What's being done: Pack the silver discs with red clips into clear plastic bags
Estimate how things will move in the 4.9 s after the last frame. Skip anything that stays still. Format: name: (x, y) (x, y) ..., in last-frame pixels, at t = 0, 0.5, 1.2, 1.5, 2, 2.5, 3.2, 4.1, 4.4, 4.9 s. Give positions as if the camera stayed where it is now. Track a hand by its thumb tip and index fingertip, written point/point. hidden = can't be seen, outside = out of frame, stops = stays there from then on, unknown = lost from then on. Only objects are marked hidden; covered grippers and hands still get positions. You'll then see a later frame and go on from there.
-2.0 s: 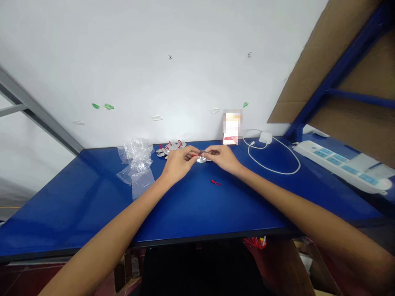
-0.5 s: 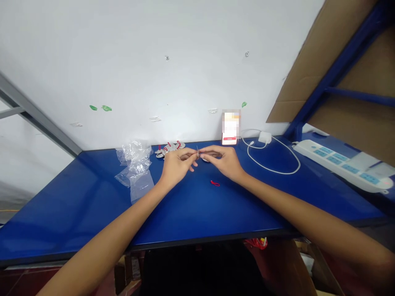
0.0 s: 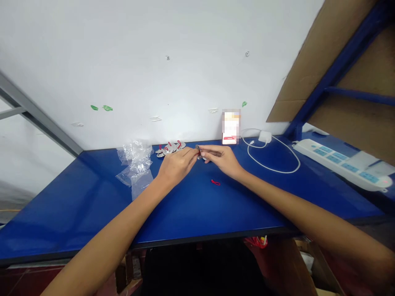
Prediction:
silver disc: (199, 152) (198, 151) (199, 156) (200, 155) (200, 156) (200, 157) (202, 155) (195, 158) (174, 150) (168, 148)
left hand: (196, 155)/(199, 154) (195, 155)/(197, 155) (195, 157)/(198, 160) (202, 155)/(200, 156) (203, 154)/(197, 154) (204, 157)/(199, 156) (206, 163)/(203, 149) (198, 159)/(199, 160) (180, 148)/(180, 150) (171, 145)/(172, 146)
right hand: (201, 155)/(196, 147) (200, 160)/(196, 149) (197, 165)/(194, 153) (198, 164)/(195, 153) (200, 162)/(196, 157) (203, 158)/(199, 155) (203, 160)/(204, 159) (204, 160)/(202, 160) (207, 159)/(204, 150) (208, 162)/(208, 156)

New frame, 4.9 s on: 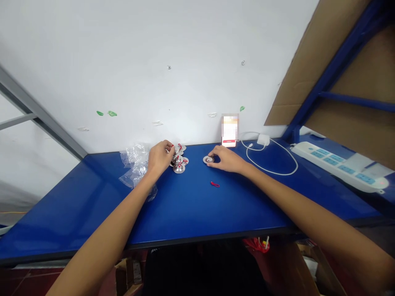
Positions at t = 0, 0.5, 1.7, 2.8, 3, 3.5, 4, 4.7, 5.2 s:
silver disc: (208, 160) (208, 158) (195, 158) (195, 158) (198, 159) (199, 158) (201, 158) stops
red clip: (214, 184) (214, 184) (210, 179) (203, 160) (201, 161) (201, 159) stops
left hand: (173, 148)/(173, 149) (174, 147)/(175, 148) (198, 155)/(195, 159) (198, 158)/(198, 156) (202, 160)/(200, 158) (203, 160)/(202, 157) (204, 166)/(205, 157) (205, 158)/(204, 156) (204, 161)/(202, 161)
right hand: (208, 164)/(209, 159) (209, 164)/(207, 156) (216, 180)/(214, 181) (203, 163)/(202, 162) (205, 162)/(200, 163) (205, 160)/(202, 161) stops

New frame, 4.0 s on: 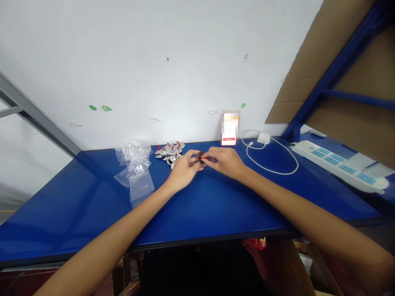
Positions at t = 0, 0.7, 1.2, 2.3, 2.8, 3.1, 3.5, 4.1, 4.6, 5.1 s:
silver disc: (200, 157) (201, 158) (202, 159) (202, 158) (200, 160) (178, 140) (163, 136) (144, 124) (173, 136) (188, 149)
red clip: (202, 158) (202, 158) (203, 158) (203, 158) (200, 161) (179, 141) (165, 135) (147, 125) (174, 137) (187, 150)
clear plastic bag: (141, 188) (141, 188) (141, 188) (141, 188) (141, 188) (141, 188) (141, 188) (135, 182) (189, 151) (190, 177)
left hand: (203, 164)/(204, 156) (205, 157)/(203, 155) (203, 160)/(202, 160) (199, 156)/(196, 157) (199, 160)/(199, 161) (174, 140)/(176, 142) (160, 136)/(163, 136) (142, 125)/(145, 125) (175, 136)/(173, 140) (187, 149)/(189, 152)
right hand: (205, 159)/(203, 159) (204, 159)/(202, 160) (204, 161)/(202, 157) (203, 166)/(197, 153) (200, 169)/(195, 151) (197, 168)/(192, 162) (144, 201)/(139, 188) (135, 192)/(140, 192) (197, 146)/(198, 147) (201, 172)/(193, 168)

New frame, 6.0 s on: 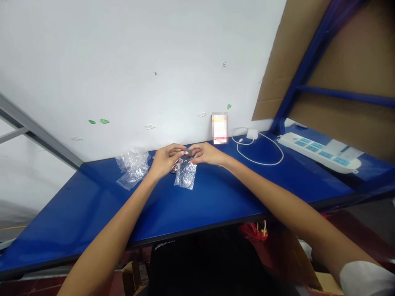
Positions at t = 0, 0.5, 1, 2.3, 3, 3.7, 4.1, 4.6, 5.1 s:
silver disc: (186, 154) (189, 158) (187, 156) (192, 164) (193, 165) (193, 166) (192, 167) (191, 164) (189, 164)
red clip: (185, 156) (187, 158) hidden (192, 165) (194, 165) (195, 166) (194, 167) (192, 165) hidden
clear plastic bag: (186, 173) (191, 174) (191, 173) (191, 160) stops
silver disc with red clip: hidden hidden hidden hidden (174, 166) (174, 150) (186, 149) (184, 154) (188, 160)
left hand: (188, 153)/(187, 150) (189, 157)/(190, 155) (187, 155)/(189, 153) (179, 150)/(181, 149) (179, 166)/(165, 170) (180, 152)/(174, 155) (188, 153)/(184, 153) (185, 154)/(186, 154) (187, 157)/(188, 160)
right hand: (191, 165)/(186, 155) (193, 163)/(186, 154) (193, 159)/(186, 150) (191, 147)/(188, 144) (191, 151)/(190, 146) (191, 153)/(191, 144) (188, 150)/(190, 146) (188, 147)/(192, 144) (187, 150)/(188, 145)

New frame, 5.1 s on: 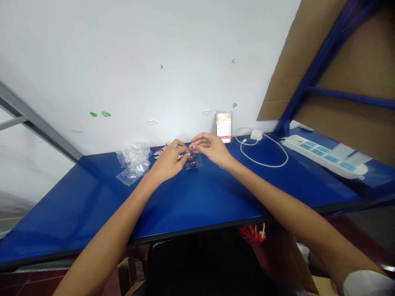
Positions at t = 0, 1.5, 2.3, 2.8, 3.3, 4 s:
clear plastic bag: (194, 160) (195, 160) (190, 155) (191, 148) (191, 149) (189, 152)
silver disc with red clip: hidden hidden hidden hidden (171, 154) (181, 140)
left hand: (190, 154)/(191, 158) (191, 162)/(197, 160) (188, 148)/(191, 147) (172, 152)/(176, 148) (176, 157)/(177, 156) (175, 139)/(178, 138)
right hand: (191, 147)/(192, 143) (193, 145)/(194, 142) (183, 169)/(181, 167) (187, 159)/(187, 159) (187, 160)/(187, 160) (188, 162)/(187, 163)

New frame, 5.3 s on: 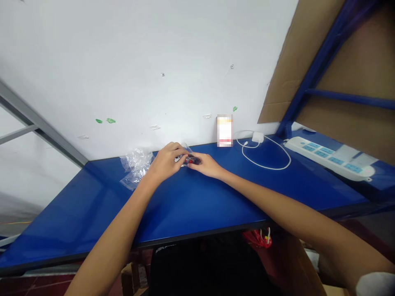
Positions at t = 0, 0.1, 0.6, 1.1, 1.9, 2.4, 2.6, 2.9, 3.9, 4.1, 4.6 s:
silver disc with red clip: hidden hidden hidden (170, 155) (172, 149) (184, 146) (185, 149) (188, 152) (183, 147) (185, 149) (187, 157)
left hand: (187, 155)/(192, 156) (186, 153)/(191, 154) (186, 151)/(190, 151) (169, 159)/(177, 152) (168, 147)/(171, 148) (178, 147)/(181, 145) (178, 148)/(181, 146) (184, 153)/(188, 149) (178, 149)/(181, 147) (180, 150)/(182, 146) (186, 154)/(189, 152)

